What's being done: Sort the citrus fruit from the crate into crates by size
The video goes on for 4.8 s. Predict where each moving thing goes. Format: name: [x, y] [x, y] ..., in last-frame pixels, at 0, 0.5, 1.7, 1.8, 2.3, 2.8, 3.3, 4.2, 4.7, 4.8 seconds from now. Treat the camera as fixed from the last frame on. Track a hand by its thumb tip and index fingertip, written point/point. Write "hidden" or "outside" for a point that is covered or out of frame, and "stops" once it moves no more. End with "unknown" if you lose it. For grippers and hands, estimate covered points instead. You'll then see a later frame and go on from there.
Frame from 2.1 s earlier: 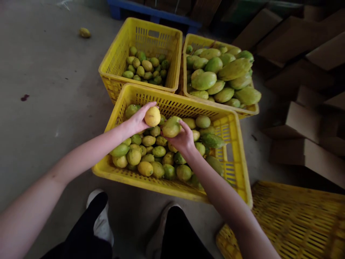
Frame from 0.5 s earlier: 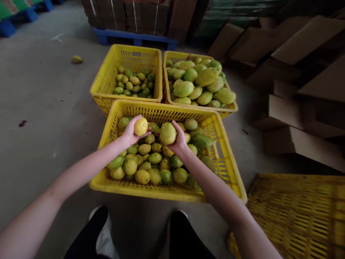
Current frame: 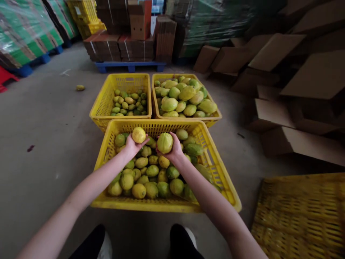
small yellow lemon: [139, 135] [137, 137] [138, 137] [139, 137] [139, 135] [136, 134] [142, 132] [144, 131] [149, 131] [151, 133]
large yellow-green lemon: [165, 142] [162, 142] [163, 145] [164, 145] [161, 144] [156, 146] [158, 144] [162, 138] stops
left hand: [134, 133]/[139, 129] [133, 129]/[139, 131] [131, 133]/[139, 129] [131, 134]/[140, 130] [129, 131]/[134, 128] [127, 131]/[131, 127] [134, 129]/[138, 127] [140, 129]/[143, 133] [147, 141]/[142, 131] [148, 143]/[146, 133]
right hand: [168, 132]/[161, 135] [163, 133]/[159, 134] [167, 140]/[164, 138] [166, 142]/[163, 137] [164, 135]/[159, 137] [162, 140]/[157, 139] [162, 138]/[157, 137] [160, 134]/[166, 133] [157, 144]/[163, 133] [157, 144]/[163, 133]

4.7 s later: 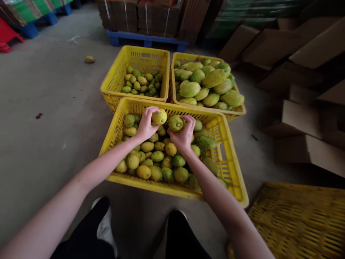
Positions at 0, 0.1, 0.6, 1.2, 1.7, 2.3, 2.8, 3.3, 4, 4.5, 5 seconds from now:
small yellow lemon: [159, 117] [161, 119] [160, 116] [161, 117] [158, 119] [150, 156] [152, 75] [148, 70] stops
large yellow-green lemon: [176, 123] [176, 123] [176, 120] [174, 126] [172, 127] [189, 124] [181, 129] [179, 128] [239, 48] [214, 55] [198, 59]
left hand: [161, 125]/[158, 113] [162, 128]/[162, 116] [163, 127]/[160, 112] [155, 114]/[160, 115] [156, 112]/[163, 116] [161, 164]/[158, 160] [140, 66]/[138, 68] [138, 110]/[134, 97] [150, 95]/[146, 102] stops
right hand: [170, 129]/[180, 119] [170, 130]/[179, 118] [170, 129]/[182, 118] [176, 121]/[175, 118] [177, 118]/[170, 120] [194, 118]/[186, 118] [187, 121]/[179, 122] [185, 118]/[179, 120] [230, 50]/[239, 41] unknown

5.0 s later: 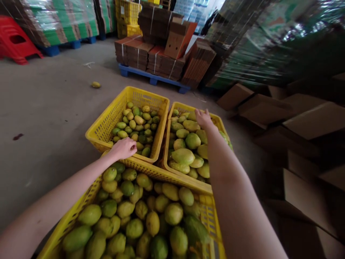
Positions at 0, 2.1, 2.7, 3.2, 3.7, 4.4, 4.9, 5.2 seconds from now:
large bumpy yellow-green lemon: [174, 214] [134, 210] [150, 215] [161, 203] [155, 208] [159, 211] [160, 200] [157, 207]
small smooth yellow-green lemon: [91, 248] [91, 248] [93, 245] [139, 184] [141, 184] [138, 205] [142, 192] [139, 200]
left hand: [135, 147]/[133, 151] [130, 196]/[127, 191] outside/[98, 249] [136, 178]/[146, 182] [139, 183]/[146, 181] [131, 214]/[141, 205] [137, 206]/[144, 185] [147, 217]/[142, 192]
right hand: [195, 110]/[192, 110] [120, 230]/[130, 206] [141, 236]/[148, 209] [145, 223]/[164, 207] [142, 217]/[160, 208] [148, 219]/[162, 213] [149, 219]/[168, 199] [153, 219]/[157, 205]

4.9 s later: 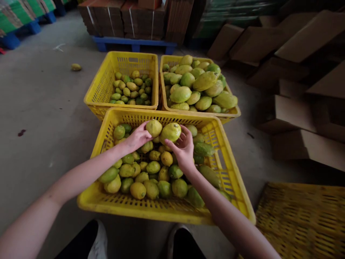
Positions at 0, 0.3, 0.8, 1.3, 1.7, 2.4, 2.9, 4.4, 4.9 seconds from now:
large bumpy yellow-green lemon: [171, 133] [169, 139] [167, 140] [170, 145] [169, 146] [168, 147] [167, 147] [173, 138] [171, 140]
small smooth yellow-green lemon: [154, 128] [152, 134] [153, 127] [142, 130] [142, 129] [143, 132] [143, 132] [153, 128] [155, 134]
left hand: [152, 136]/[154, 123] [162, 139]/[154, 129] [151, 123]/[151, 122] [143, 119]/[148, 124] [140, 121]/[147, 120] [141, 123]/[149, 126] [140, 127]/[148, 126] [157, 139]/[152, 116] [151, 139]/[159, 126]
right hand: [164, 140]/[177, 126] [167, 137]/[168, 133] [174, 132]/[167, 132] [172, 136]/[166, 136] [172, 137]/[167, 136] [171, 133]/[165, 137] [169, 136]/[164, 137] [163, 141]/[180, 127] [165, 143]/[175, 132]

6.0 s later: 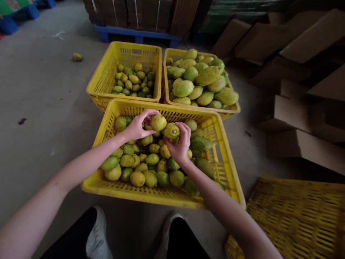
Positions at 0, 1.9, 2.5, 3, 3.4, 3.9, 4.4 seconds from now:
large bumpy yellow-green lemon: [171, 132] [159, 131] [147, 133] [151, 135] [146, 133] [142, 126] [142, 132]
small smooth yellow-green lemon: [158, 122] [151, 140] [178, 130] [168, 136] [166, 137] [168, 136] [161, 138]
left hand: [157, 133]/[159, 115] [149, 124]/[154, 126] [148, 115]/[153, 125] [152, 122]/[157, 132] [145, 119]/[154, 120] [136, 114]/[140, 117] [139, 121]/[145, 123]
right hand: [166, 136]/[174, 124] [144, 151]/[149, 131] [167, 135]/[180, 121] [160, 142]/[170, 128] [157, 144]/[169, 131] [171, 127]/[163, 137] [158, 138]/[165, 135]

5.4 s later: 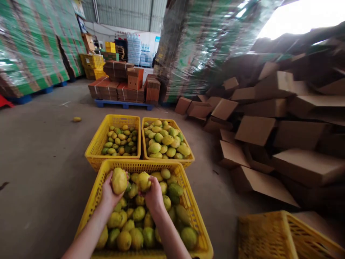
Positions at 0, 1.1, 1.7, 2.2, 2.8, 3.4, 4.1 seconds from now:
large bumpy yellow-green lemon: [119, 181] [115, 182] [117, 186] [119, 188] stops
small smooth yellow-green lemon: [143, 181] [140, 182] [138, 187] [139, 190] [138, 192] [139, 191] [139, 189]
left hand: [115, 172]/[121, 167] [111, 172]/[119, 168] [112, 171]/[122, 171] [118, 174]/[123, 172] [122, 175]/[125, 173] [119, 177]/[125, 171] [119, 178]/[124, 177]
right hand: [148, 176]/[143, 176] [142, 172]/[138, 177] [141, 176]/[139, 179] [138, 177]/[134, 184] [139, 179]/[135, 184] [140, 179]/[137, 183] [141, 179]/[137, 181]

